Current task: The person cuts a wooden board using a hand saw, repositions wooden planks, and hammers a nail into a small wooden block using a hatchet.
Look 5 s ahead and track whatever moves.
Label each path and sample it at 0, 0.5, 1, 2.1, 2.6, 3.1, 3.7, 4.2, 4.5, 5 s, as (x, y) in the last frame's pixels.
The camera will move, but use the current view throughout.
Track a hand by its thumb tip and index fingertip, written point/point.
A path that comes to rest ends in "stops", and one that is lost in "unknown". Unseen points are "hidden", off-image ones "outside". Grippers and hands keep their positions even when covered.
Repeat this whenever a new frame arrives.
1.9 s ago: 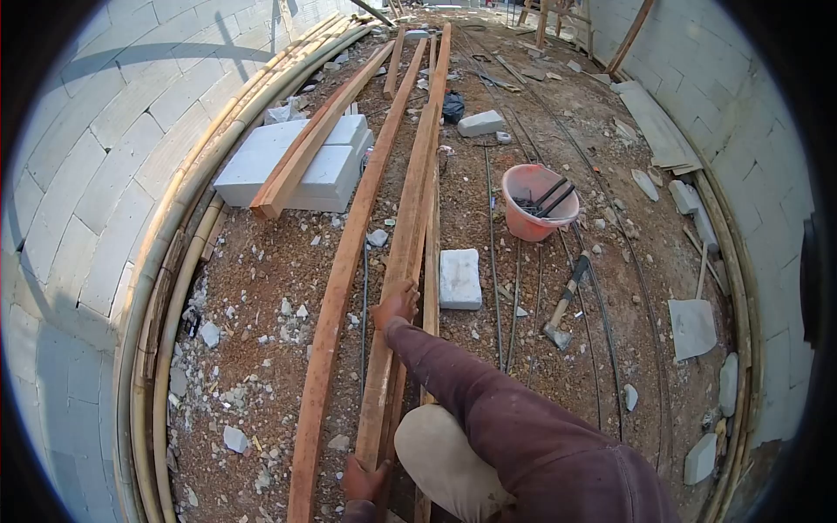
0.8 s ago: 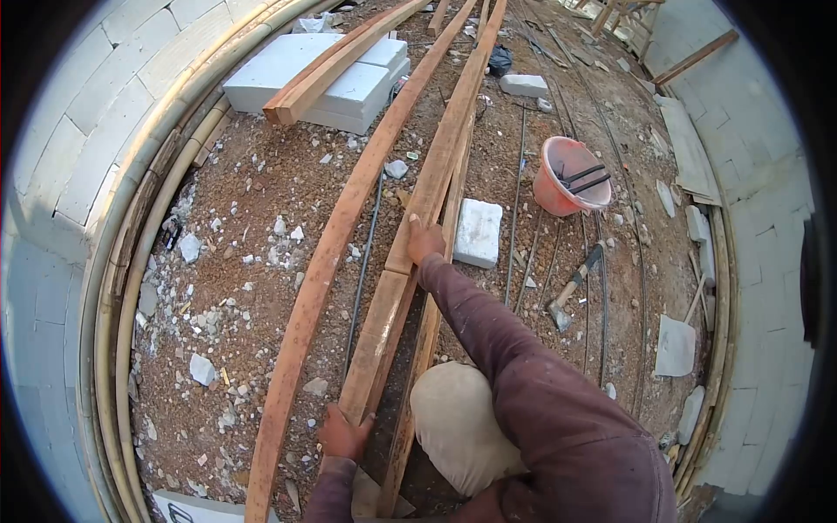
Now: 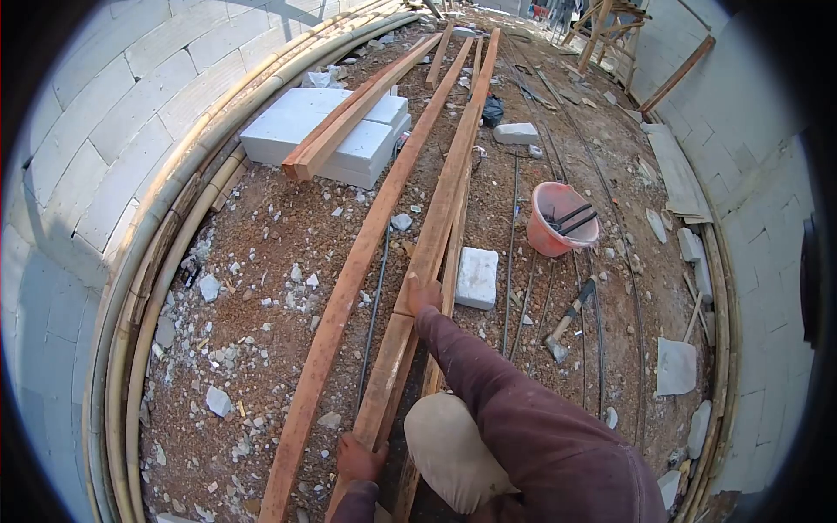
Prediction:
shorter wooden plank: (421, 268) (420, 287) (412, 296) (420, 286) (421, 282) (382, 383) (396, 329) (411, 308) (413, 300) (440, 214)
long reddish wooden board: (479, 98) (489, 101) (446, 160) (467, 121) stops
left hand: (386, 446)/(353, 439) (386, 447)/(353, 439) (383, 447)/(353, 440) (384, 445)/(354, 439) (384, 446)/(354, 440) (377, 450)/(350, 440) (380, 445)/(353, 434) (383, 446)/(352, 436) (367, 419)/(332, 404) (456, 215)/(425, 207)
right hand: (409, 277)/(435, 285) (296, 329)/(303, 297) outside (395, 424)/(356, 381) (410, 374)/(383, 350) (410, 368)/(378, 347) (407, 367)/(386, 350) (407, 368)/(385, 348) (407, 368)/(384, 348) (390, 355)/(377, 336)

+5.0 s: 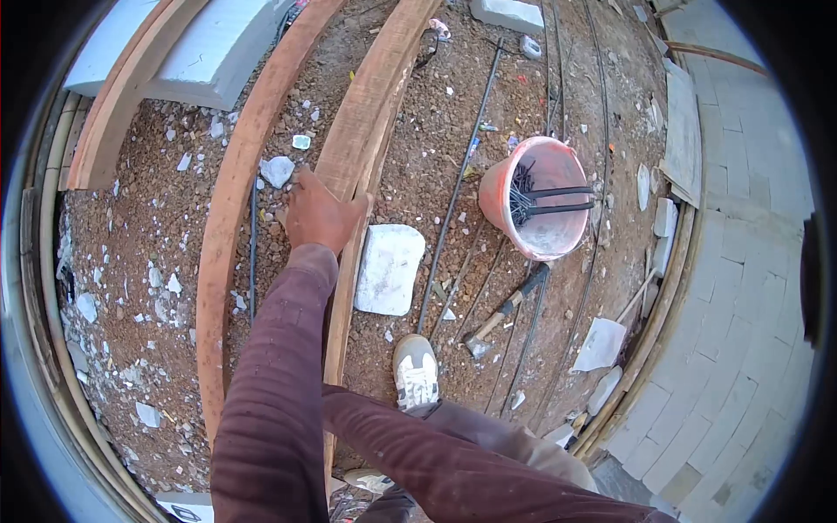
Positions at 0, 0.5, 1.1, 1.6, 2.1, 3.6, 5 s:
shorter wooden plank: (332, 190) (336, 172) (340, 159) (336, 161) (343, 163) (381, 75) (398, 45)
pink bucket of nails: (536, 197) (536, 197) (540, 201) (628, 214) (598, 92) hidden (593, 77)
left hand: (362, 193)/(307, 172) (352, 195)/(311, 183) (350, 193)/(308, 179) (343, 202)/(304, 189) (349, 210)/(304, 200) (323, 237)/(297, 229) (259, 127)/(239, 133)
right hand: (280, 403)/(262, 381) (349, 362)/(351, 334) (534, 245)/(522, 240) (627, 268)/(614, 263) (608, 117)/(599, 116) outside (424, 15)/outside

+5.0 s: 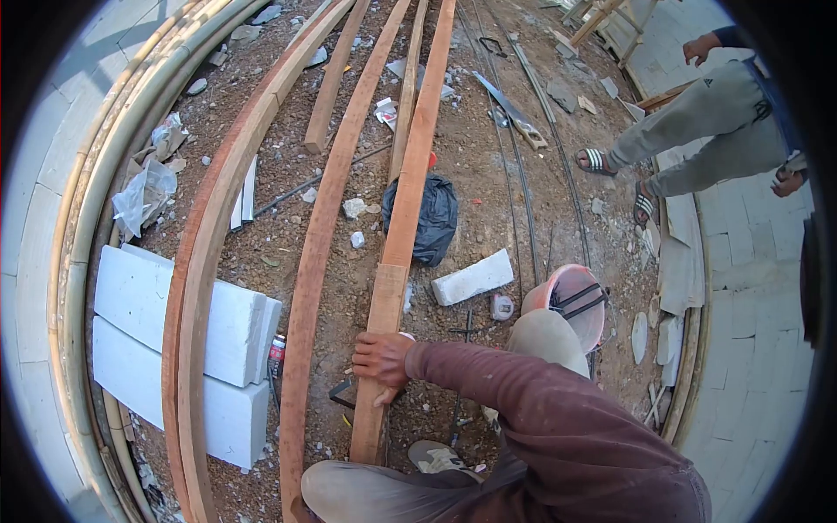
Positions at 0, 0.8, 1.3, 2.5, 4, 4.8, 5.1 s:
shorter wooden plank: (370, 412) (371, 399) (377, 393) (370, 352) (367, 366) stops
long reddish wooden board: (399, 248) (399, 248) (399, 248) (403, 230) (391, 257) stops
dark nail: hidden hidden hidden hidden (409, 263) (464, 277) (490, 284)
left hand: (300, 491)/(286, 487) (403, 306)/(366, 286) (406, 297)/(373, 289) stops
right hand: (381, 402)/(367, 366) (380, 386)/(364, 360) (580, 284)/(578, 288) (395, 255)/(395, 251) (420, 265)/(414, 265) (464, 275)/(460, 276) (497, 282)/(488, 278)

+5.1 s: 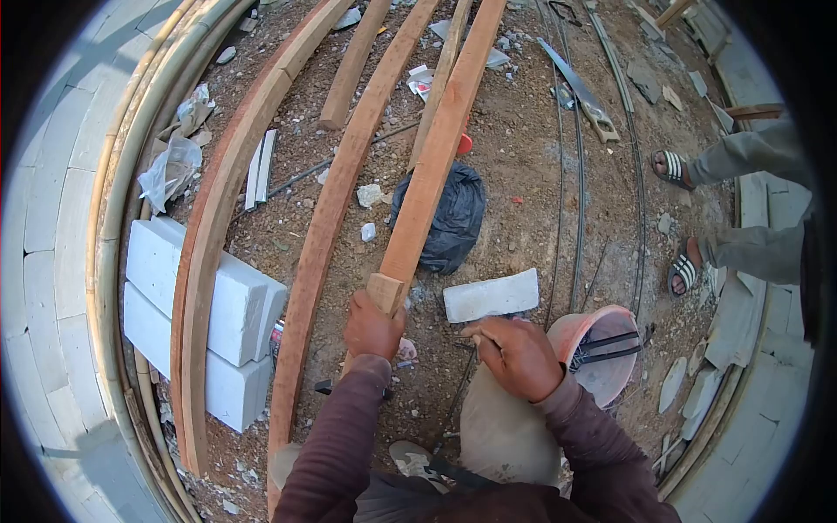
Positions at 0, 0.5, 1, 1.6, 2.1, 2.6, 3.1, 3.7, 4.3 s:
shorter wooden plank: (353, 366) (365, 369) (279, 340) (280, 435) stops
long reddish wooden board: (400, 259) (400, 259) (400, 259) (385, 281) (381, 284) (393, 263) stops
small tape measure: (520, 332) (520, 332) (520, 332) (520, 332) (520, 332) (513, 320) (589, 424) hidden hidden
dark nail: (468, 344) (458, 437) (472, 430) hidden hidden hidden hidden hidden hidden
left hand: (400, 310)/(368, 301) (398, 312)/(359, 300) (302, 295)/(272, 286) (366, 320)/(356, 321) (383, 314)/(370, 313) (347, 352)/(336, 338) (410, 494)/(391, 473) unknown
right hand: (479, 343)/(470, 335) (455, 441)/(445, 435) (463, 440)/(457, 432) (617, 369)/(613, 369) (557, 428)/(556, 425) (505, 339)/(504, 326) (581, 413)/(576, 411) unknown

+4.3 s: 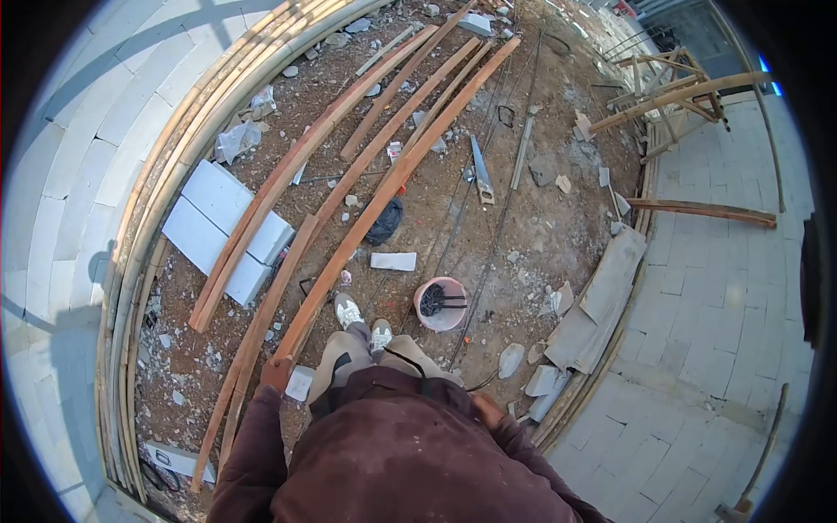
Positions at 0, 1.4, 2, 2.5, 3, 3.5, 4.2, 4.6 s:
pink bucket of nails: (441, 303) (441, 303) (441, 303) (437, 294) (451, 228) (444, 167) stops
left hand: (289, 358)/(286, 366) (296, 308)/(297, 316) (419, 310)/(413, 321) (469, 284)/(465, 290) (454, 290)/(451, 296) (462, 277)/(459, 283) (403, 250)/(394, 251) (348, 247)/(330, 247)
right hand: (466, 401)/(456, 398) (528, 396)/(533, 387) (518, 203)/(520, 201) (446, 287)/(434, 276) (474, 232)/(470, 233) (468, 202)/(472, 200) (482, 205)/(486, 193) (504, 196)/(506, 195)

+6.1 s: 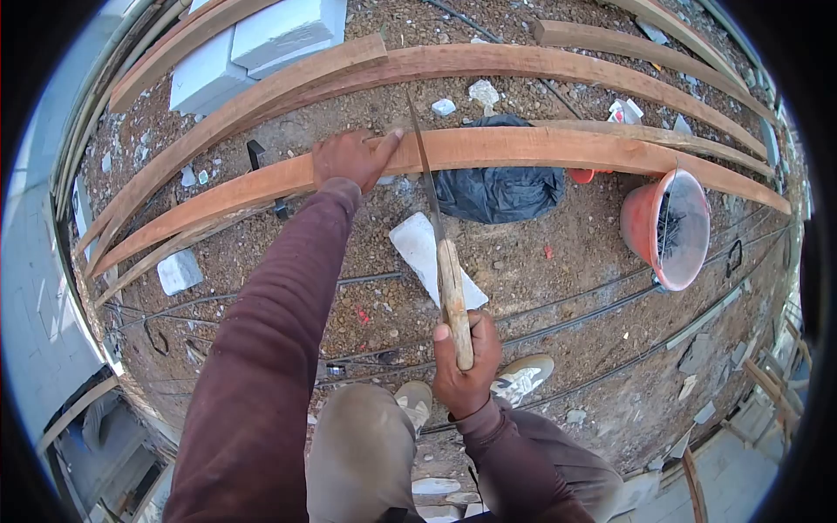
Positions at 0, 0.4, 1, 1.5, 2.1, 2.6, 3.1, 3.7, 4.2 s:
long reddish wooden board: (418, 152) (428, 146) (442, 143) (444, 143) (443, 143) (442, 143) (442, 142) (440, 140) (435, 136)
hand saw with wooden handle: (438, 229) (406, 248) (390, 266) (393, 276) (392, 274) (389, 239) (391, 217) (393, 284) (394, 313)
left hand: (401, 137)/(370, 143) (399, 137)/(368, 141) (395, 137)/(370, 146) (394, 137)/(370, 145) (393, 137)/(372, 145) (380, 137)/(370, 147) (378, 138)/(369, 147) (377, 138)/(370, 148) (382, 189)/(366, 146)
right hand: (436, 324)/(451, 330) (418, 334)/(429, 344) (410, 350)/(416, 360) (411, 370)/(417, 376) (405, 357)/(414, 367) (399, 315)/(410, 328) (402, 301)/(411, 314) (402, 357)/(414, 368) (407, 373)/(416, 383)

